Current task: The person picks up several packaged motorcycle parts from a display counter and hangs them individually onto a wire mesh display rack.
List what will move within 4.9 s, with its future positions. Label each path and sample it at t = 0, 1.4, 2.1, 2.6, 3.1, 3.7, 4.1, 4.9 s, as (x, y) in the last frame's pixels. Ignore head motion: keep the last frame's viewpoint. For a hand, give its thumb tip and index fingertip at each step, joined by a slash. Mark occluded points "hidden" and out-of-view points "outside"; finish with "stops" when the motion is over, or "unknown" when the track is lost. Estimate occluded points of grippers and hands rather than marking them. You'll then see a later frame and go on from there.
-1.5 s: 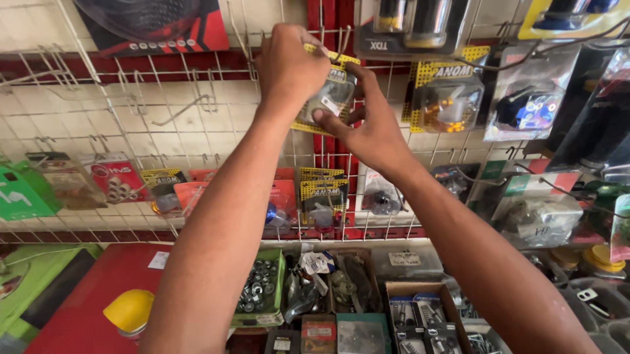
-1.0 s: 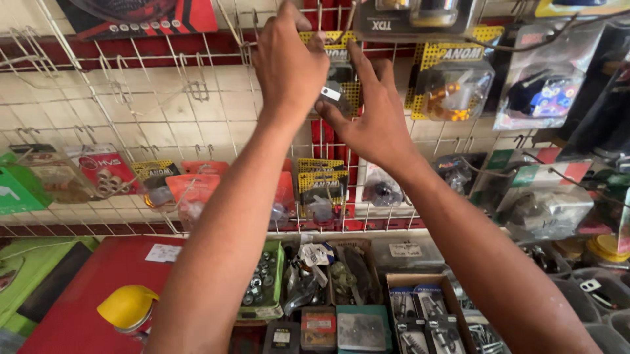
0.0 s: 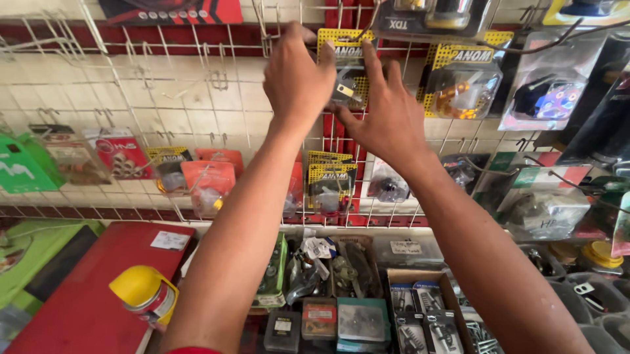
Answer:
yellow ANOM blister pack with silver part: (345, 69) (336, 87) hidden hidden hidden hidden hidden hidden
left hand: (330, 39)/(309, 34) (391, 232)/(397, 189) outside outside unknown
right hand: (337, 112)/(371, 41) (409, 243)/(429, 187) outside outside unknown

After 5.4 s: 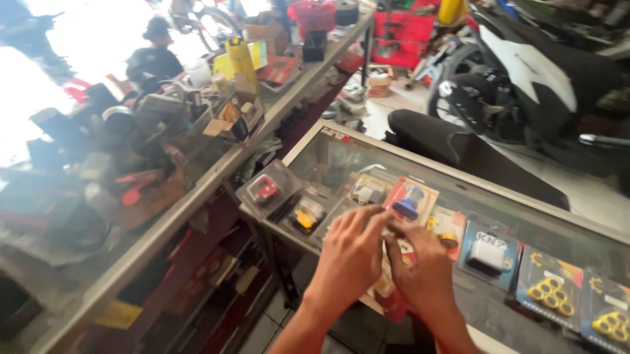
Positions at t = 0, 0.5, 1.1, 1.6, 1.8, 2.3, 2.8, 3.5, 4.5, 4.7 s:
yellow ANOM blister pack with dark part: (367, 190) (367, 190) (376, 158) (377, 163) (374, 160) (434, 112) (465, 219) outside outside outside
left hand: (377, 243)/(388, 212) (375, 158)/(372, 136) (391, 162)/(380, 150) (389, 162)/(375, 145) (387, 160)/(372, 144) (449, 138)/(421, 105) (466, 198)/(462, 195) (548, 343)/(550, 333) outside outside
right hand: (387, 238)/(390, 221) (381, 156)/(390, 143) (395, 157)/(398, 143) (397, 163)/(403, 151) (397, 167)/(402, 153) (449, 143)/(444, 139) (491, 240)/(474, 234) outside outside outside

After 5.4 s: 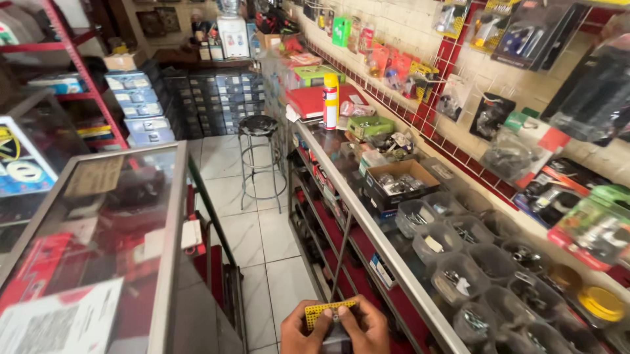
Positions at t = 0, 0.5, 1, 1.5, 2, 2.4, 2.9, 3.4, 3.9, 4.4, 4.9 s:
yellow ANOM blister pack with dark part: (332, 326) (342, 232) (330, 200) (311, 155) (320, 93) (342, 77) (368, 46) outside (409, 5) (410, 4) outside
left hand: (327, 308)/(327, 311) (341, 217)/(340, 217) (329, 189)/(328, 191) (309, 143)/(311, 144) (317, 79)/(318, 82) (341, 57)/(342, 59) (364, 22)/(369, 27) outside outside outside outside
right hand: (340, 307)/(339, 310) (348, 217)/(349, 218) (336, 190)/(337, 192) (316, 142)/(317, 144) (326, 83)/(327, 84) (351, 69)/(352, 67) (379, 38)/(382, 36) outside outside outside (399, 9)/outside

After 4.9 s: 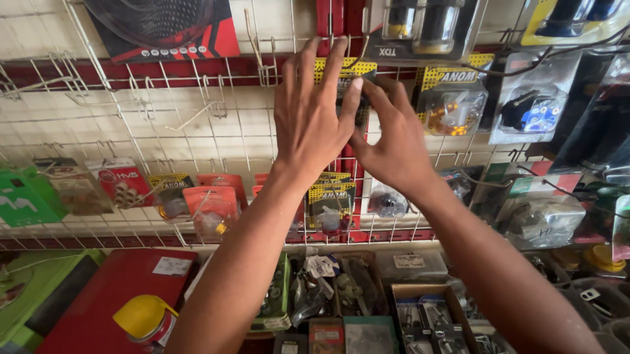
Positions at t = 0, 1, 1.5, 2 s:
left hand: (355, 83)/(337, 40) (375, 108)/(337, 60) (374, 112)/(339, 63) (379, 109)/(341, 61)
right hand: (352, 122)/(359, 75) (391, 69)/(394, 23) (403, 72)/(406, 20) (412, 68)/(412, 24)

